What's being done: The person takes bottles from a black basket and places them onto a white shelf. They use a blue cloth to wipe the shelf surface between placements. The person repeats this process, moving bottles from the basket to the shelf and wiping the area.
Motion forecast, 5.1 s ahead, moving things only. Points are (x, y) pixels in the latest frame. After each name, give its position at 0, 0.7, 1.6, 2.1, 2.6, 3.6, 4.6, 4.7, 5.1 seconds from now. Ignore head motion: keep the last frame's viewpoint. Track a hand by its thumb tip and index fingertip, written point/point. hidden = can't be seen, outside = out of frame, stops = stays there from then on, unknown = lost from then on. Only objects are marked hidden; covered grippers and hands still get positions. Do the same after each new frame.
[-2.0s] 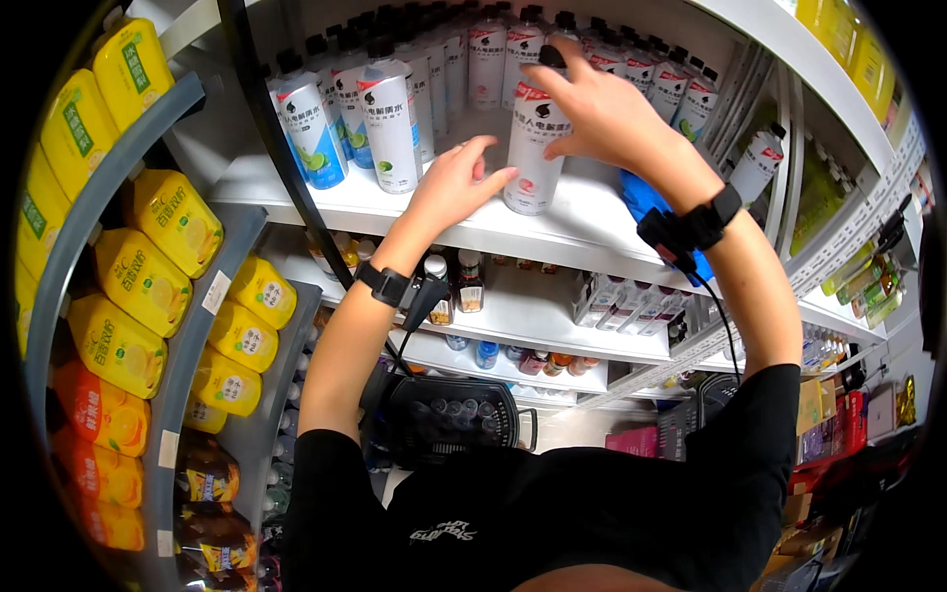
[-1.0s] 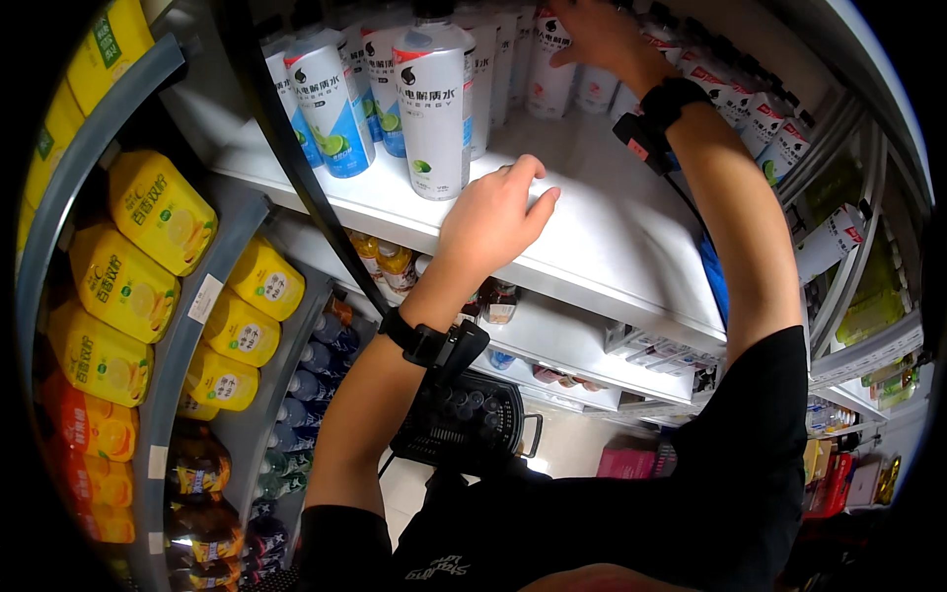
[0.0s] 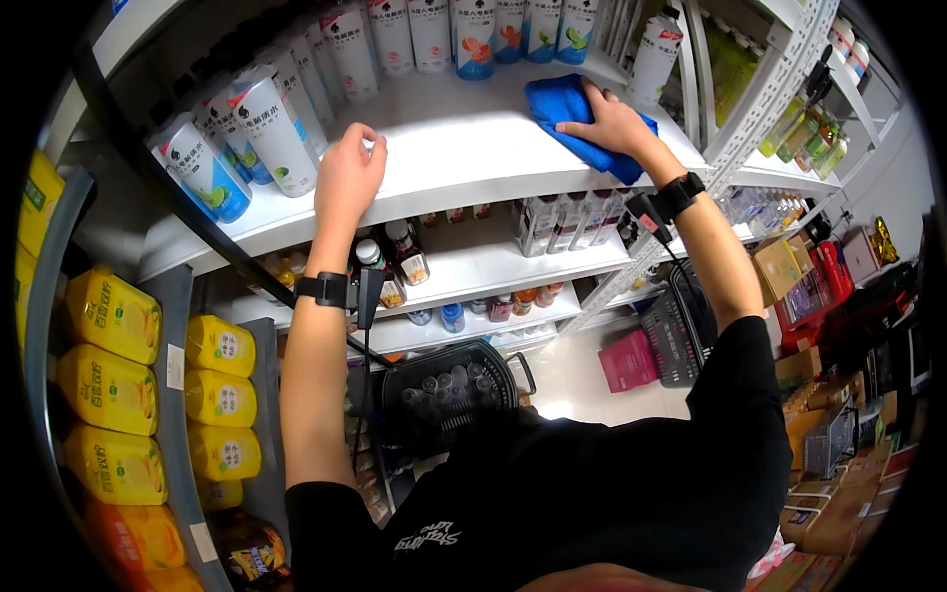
blue cloth: (580, 121) (584, 334) (575, 437) (587, 438) (596, 366) (530, 282) (598, 107) stops
white bottle with pink fruit label: hidden hidden (482, 401) (483, 397) (474, 369) (473, 220) (395, 32) (396, 38) (405, 31)
left hand: (383, 142)/(372, 143) (376, 127)/(375, 126) (489, 406)/(490, 394) (481, 402)/(479, 392) (443, 336)/(432, 329) (451, 78)/(437, 83) outside (387, 5)/outside (392, 15)/outside
right hand: (563, 126)/(591, 80) (601, 341)/(613, 293) (571, 438)/(581, 418) (587, 443)/(598, 419) (584, 387)/(593, 335) (536, 293)/(544, 237) (590, 162)/(594, 110) stops

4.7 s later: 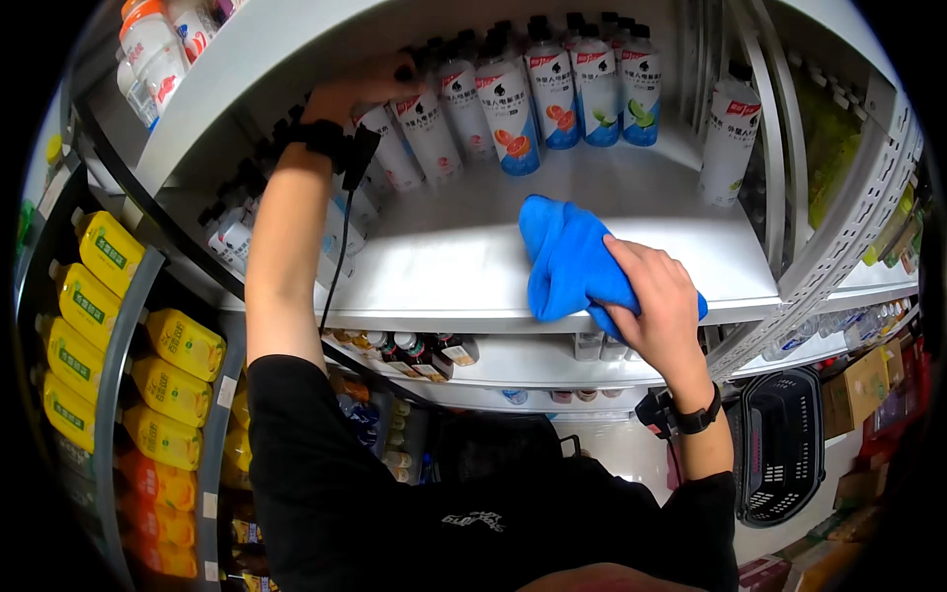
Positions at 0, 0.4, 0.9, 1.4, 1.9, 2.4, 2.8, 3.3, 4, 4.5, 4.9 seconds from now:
blue cloth: (574, 263) (583, 261) (585, 258) (454, 379) (420, 481) (455, 505) (502, 494) (591, 497) (606, 507) (557, 472) (447, 481)
white bottle with pink fruit label: hidden hidden hidden hidden hidden hidden hidden hidden (531, 452) (456, 480) (414, 480)
left hand: (418, 91)/(409, 73) (419, 105)/(419, 76) (403, 93)/(399, 58) (446, 465)/(444, 398) (425, 474)/(430, 446) (441, 484)/(452, 472) (499, 463)/(500, 445) (511, 476)/(509, 468) (527, 456)/(526, 446) (449, 477)/(446, 464) (400, 472)/(390, 460)
right hand: (607, 298)/(611, 238) (609, 293)/(617, 233) (606, 286)/(619, 227) (480, 406)/(478, 362) (442, 483)/(424, 444) (452, 531)/(448, 453) (525, 502)/(524, 491) (596, 507)/(597, 504) (607, 519)/(610, 517) (564, 492)/(566, 480) (449, 516)/(449, 467)

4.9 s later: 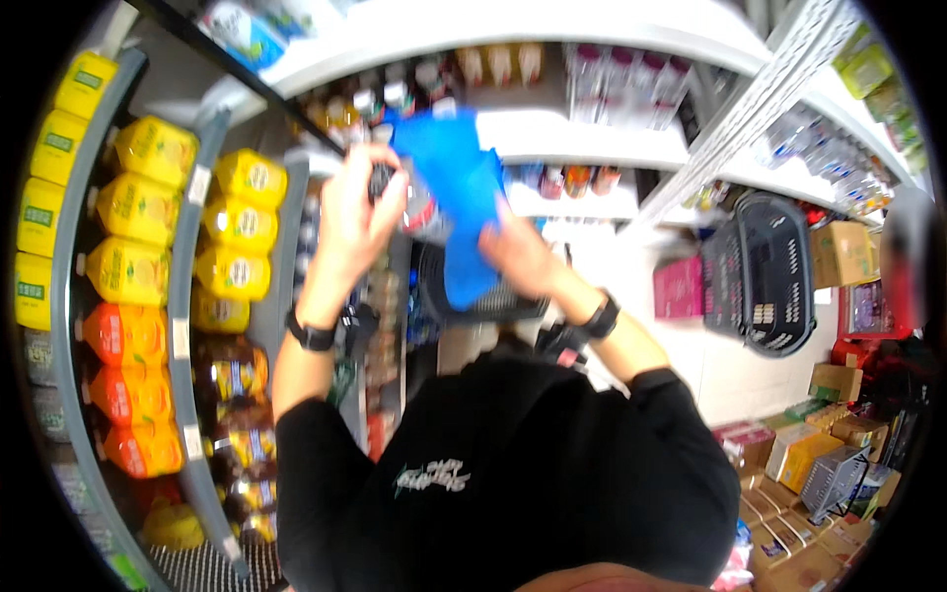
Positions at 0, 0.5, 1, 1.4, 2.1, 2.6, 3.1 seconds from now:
blue cloth: (459, 192) (480, 197) (483, 2) outside outside stops
white bottle with pink fruit label: (417, 204) (421, 178) outside outside outside outside outside
left hand: (404, 178)/(392, 165) (423, 138)/(419, 120) outside outside outside outside outside
right hand: (465, 232)/(458, 186) (451, 250)/(458, 137) (439, 86)/outside outside outside outside outside

